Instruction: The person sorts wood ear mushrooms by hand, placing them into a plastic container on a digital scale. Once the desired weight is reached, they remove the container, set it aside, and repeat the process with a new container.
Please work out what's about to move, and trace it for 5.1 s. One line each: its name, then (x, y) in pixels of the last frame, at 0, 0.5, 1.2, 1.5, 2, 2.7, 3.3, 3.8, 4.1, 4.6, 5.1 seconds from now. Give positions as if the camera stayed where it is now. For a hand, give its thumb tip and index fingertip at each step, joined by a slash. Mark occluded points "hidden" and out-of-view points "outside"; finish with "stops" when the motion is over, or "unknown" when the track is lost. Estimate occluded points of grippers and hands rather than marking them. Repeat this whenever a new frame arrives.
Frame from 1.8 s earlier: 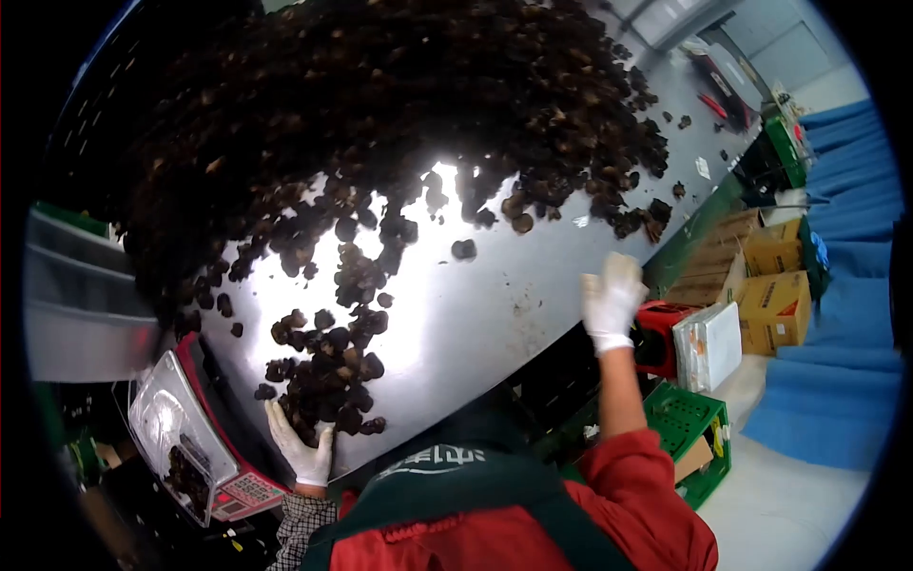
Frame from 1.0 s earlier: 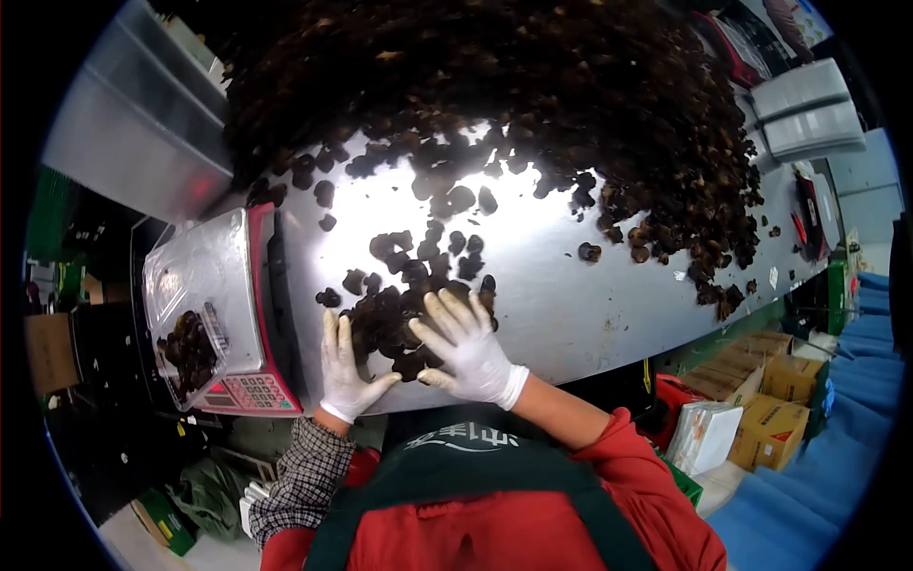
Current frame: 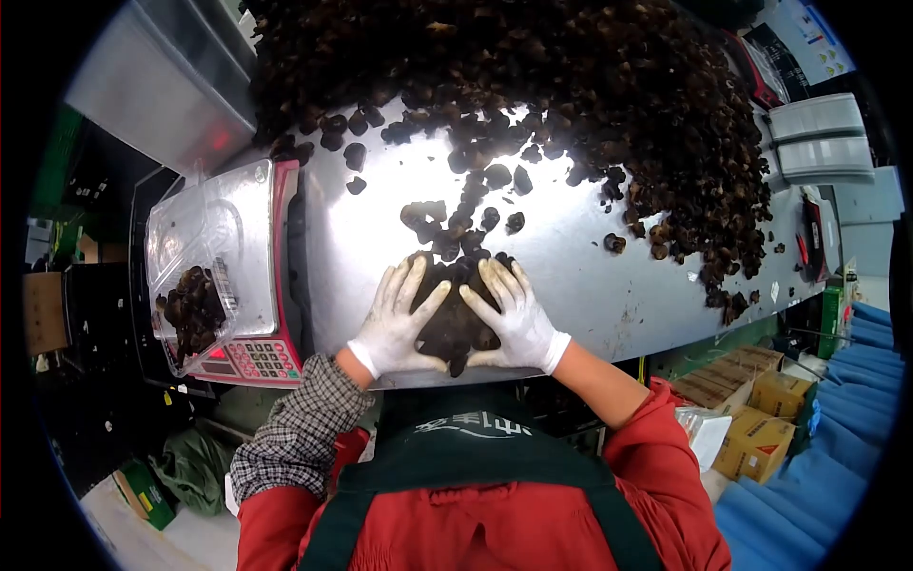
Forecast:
handful of wood ear mushrooms: (455, 311) (453, 231) (310, 271) (144, 330) (126, 307) (128, 319) (161, 312) (158, 318) (171, 316) stops
left hand: (443, 366)/(450, 287) (458, 249)/(464, 220) (291, 260)/(317, 243) (123, 322)/(135, 285) (129, 313)/(116, 283) (125, 323)/(111, 291) (162, 312)/(148, 283) (154, 312)/(144, 282) (173, 314)/(160, 283) (127, 320)/(117, 290) (146, 322)/(145, 310)
right hand: (469, 359)/(463, 288) (464, 248)/(459, 209) (427, 203)/(412, 198) (371, 237)/(371, 217) (364, 252)/(367, 224) (222, 296)/(225, 282) (474, 364)/(484, 356) (212, 283)/(205, 278) (198, 294)/(192, 287) (636, 406)/(652, 393) (332, 363)/(317, 333)

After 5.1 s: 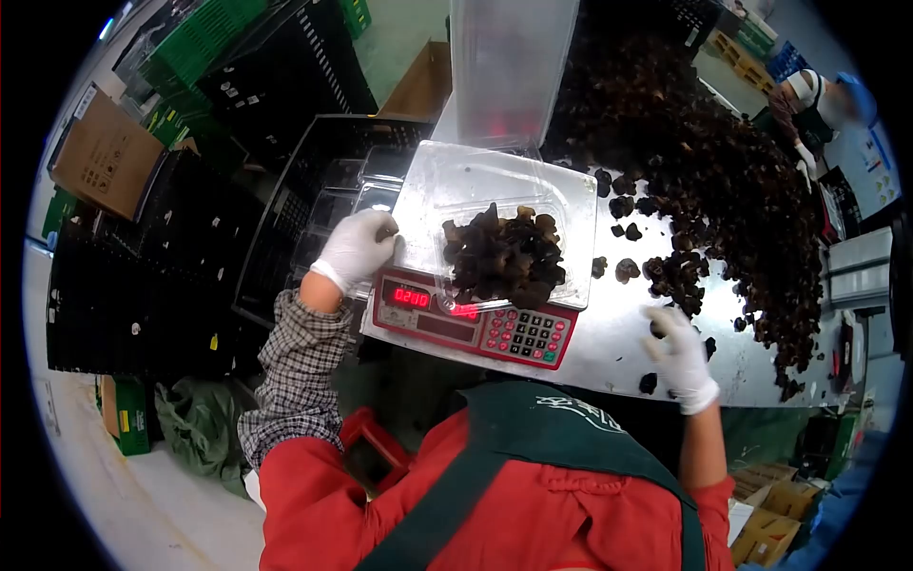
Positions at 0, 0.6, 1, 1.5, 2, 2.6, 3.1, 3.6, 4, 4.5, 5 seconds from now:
clear plastic clamshell container: (505, 243) (505, 243) (505, 243) (504, 239) (502, 250) (508, 251) (451, 191) (339, 260) hidden hidden hidden
handful of wood ear mushrooms: (504, 257) (504, 257) (504, 257) (504, 257) (504, 257) (505, 248) (449, 198) (342, 258) hidden hidden hidden
left hand: (390, 237)/(391, 225) (448, 223)/(447, 195) (408, 157)/(407, 128) (528, 350)/(541, 311) (523, 343)/(534, 313) (458, 303)/(452, 292) (367, 280)/(351, 238) (337, 261)/(339, 266) (346, 252)/(338, 259) outside outside
right hand: (648, 339)/(650, 313) (548, 229)/(544, 187) (646, 222)/(643, 212) (554, 145)/(547, 171) (539, 290)/(529, 255) (582, 283)/(579, 253) (534, 252)/(537, 237) (683, 292)/(678, 286) (690, 399)/(684, 404) (699, 375)/(696, 369) (687, 416)/(686, 413)

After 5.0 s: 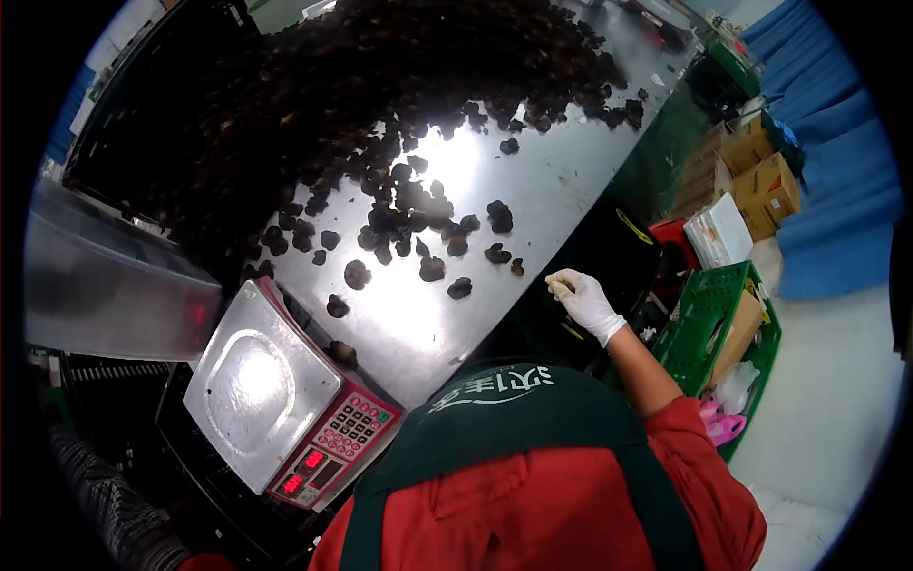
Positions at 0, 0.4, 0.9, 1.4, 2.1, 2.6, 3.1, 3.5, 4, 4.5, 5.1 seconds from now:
handful of wood ear mushrooms: (411, 220) (411, 220) (411, 220) (411, 220) (424, 233) (407, 235) (411, 238) stops
right hand: (551, 285)/(548, 282) (535, 249)/(531, 238) (631, 223)/(629, 217) (531, 257)/(532, 258) (485, 254)/(474, 235) (451, 219)/(436, 206) (453, 170)/(447, 170) (449, 176)/(440, 171) (571, 181)/(562, 175) (425, 209)/(410, 204) (419, 190)/(409, 176)

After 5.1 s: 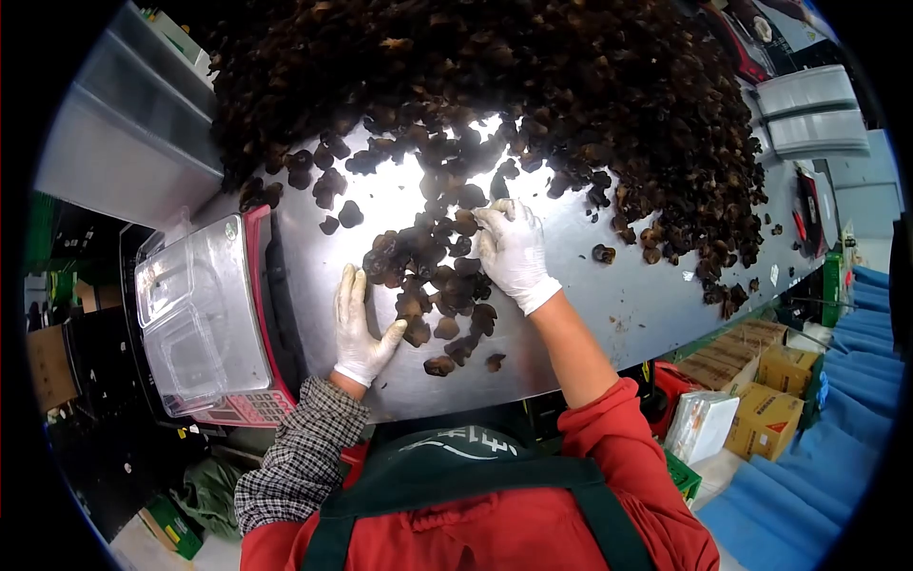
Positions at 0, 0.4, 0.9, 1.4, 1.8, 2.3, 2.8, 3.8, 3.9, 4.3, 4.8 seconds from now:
right hand: (479, 236)/(479, 215) (463, 220)/(465, 207) (476, 256)/(471, 219) (482, 244)/(483, 211) (503, 290)/(512, 256) (583, 341)/(620, 313) (635, 369)/(673, 362) (684, 361)/(707, 361) (639, 347)/(672, 331) (691, 330)/(716, 322) (497, 174)/(526, 139)

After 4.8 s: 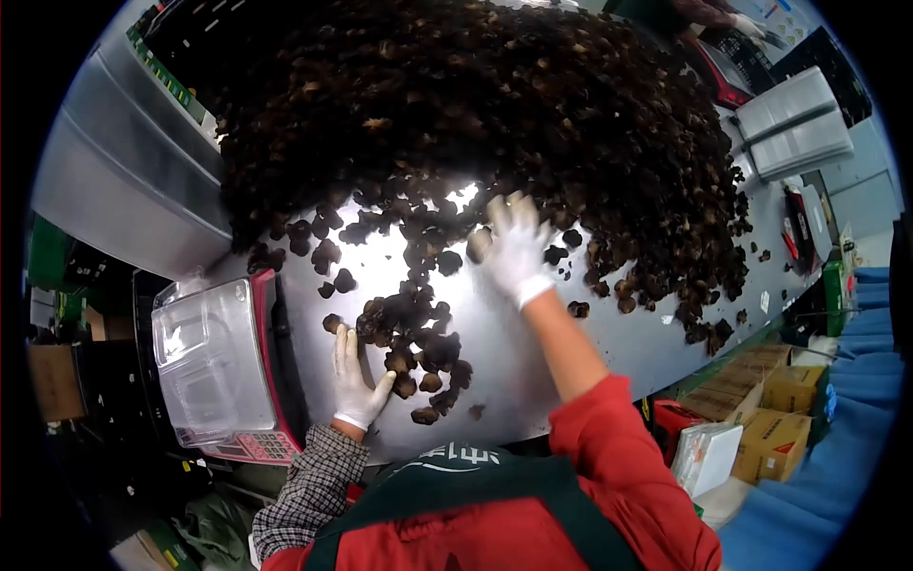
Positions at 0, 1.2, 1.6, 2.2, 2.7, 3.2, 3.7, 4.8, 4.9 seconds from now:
handful of wood ear mushrooms: (414, 340) (420, 326) (423, 339) (432, 348) (442, 342) stops
left hand: (390, 374)/(351, 331) (392, 375)/(350, 331) (392, 374)/(347, 331) (393, 375)/(340, 332) (389, 375)/(335, 333) (392, 373)/(329, 335) (389, 374)/(323, 334) (391, 375)/(335, 333) (390, 375)/(335, 336)
right hand: (471, 243)/(498, 208) (451, 356)/(452, 308) (380, 262)/(391, 219) (390, 303)/(395, 272) (367, 255)/(374, 237) (317, 270)/(312, 245) (243, 265)/(238, 268) (297, 337)/(307, 315) (300, 330)/(305, 305)

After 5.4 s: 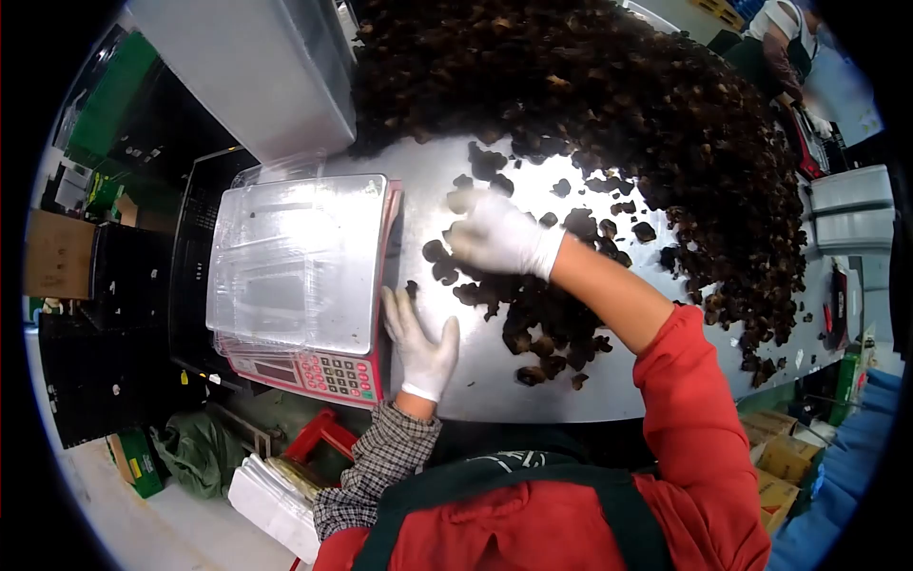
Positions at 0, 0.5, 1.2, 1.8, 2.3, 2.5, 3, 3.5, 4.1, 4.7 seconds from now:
handful of wood ear mushrooms: (542, 311) (515, 290) (508, 295) (516, 312) (516, 320) (516, 312) (519, 317) (529, 320) (523, 323) (466, 171)
left hand: (451, 319)/(399, 287) (491, 324)/(438, 268) (506, 357)/(471, 284) (496, 378)/(466, 296) (508, 385)/(528, 308) (506, 373)/(520, 291) (500, 380)/(483, 296) (504, 382)/(508, 293) (518, 343)/(554, 298) (443, 220)/(469, 174)
right hand: (451, 246)/(452, 231) (524, 305)/(519, 279) (523, 311)/(539, 278) (593, 377)/(633, 324) (541, 401)/(560, 334) (543, 378)/(566, 318) (603, 312)/(603, 307) (586, 406)/(632, 339) (557, 353)/(558, 305) (488, 220)/(468, 171)

